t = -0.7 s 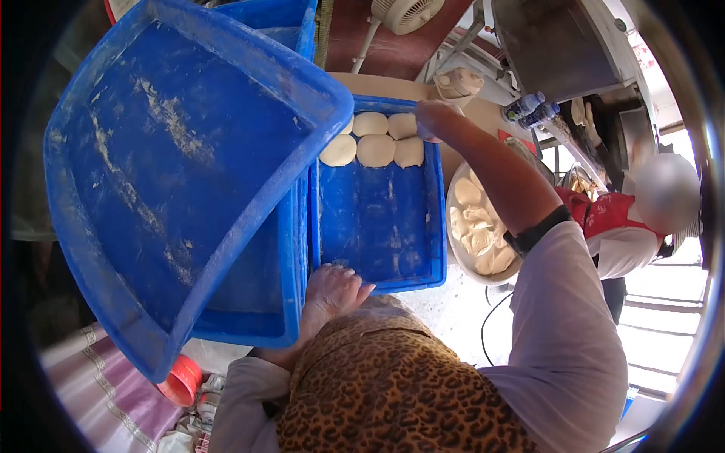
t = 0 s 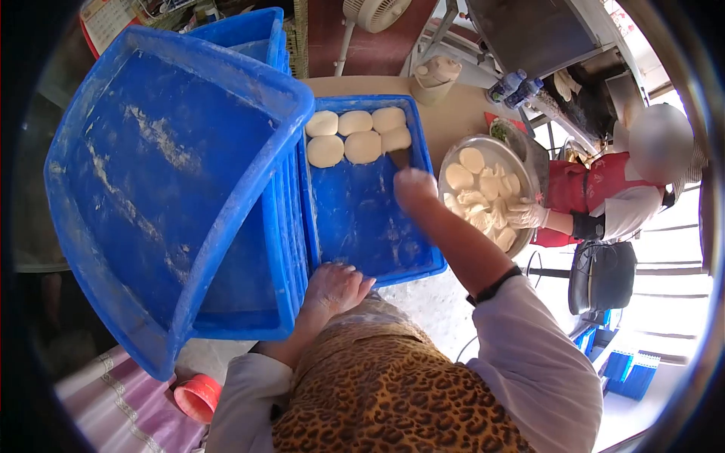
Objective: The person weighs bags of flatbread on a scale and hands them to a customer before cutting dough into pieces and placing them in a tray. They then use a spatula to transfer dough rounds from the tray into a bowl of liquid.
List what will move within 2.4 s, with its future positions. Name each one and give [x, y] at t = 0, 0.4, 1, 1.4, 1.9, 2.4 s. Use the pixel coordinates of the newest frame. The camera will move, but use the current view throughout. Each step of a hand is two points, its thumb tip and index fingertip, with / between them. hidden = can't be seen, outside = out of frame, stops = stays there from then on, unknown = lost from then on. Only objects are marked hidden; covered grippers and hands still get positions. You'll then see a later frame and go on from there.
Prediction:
metal dough spatula: [400, 159] [474, 185] [439, 187] [410, 132] [389, 124] [377, 114]
white dough round: [395, 139] [474, 157] [483, 166] hidden hidden hidden
right hand: [403, 183]/[404, 181] [469, 216]/[476, 201] [452, 207]/[449, 193] [441, 144]/[430, 140] [418, 128]/[412, 128] [400, 102]/[392, 100]

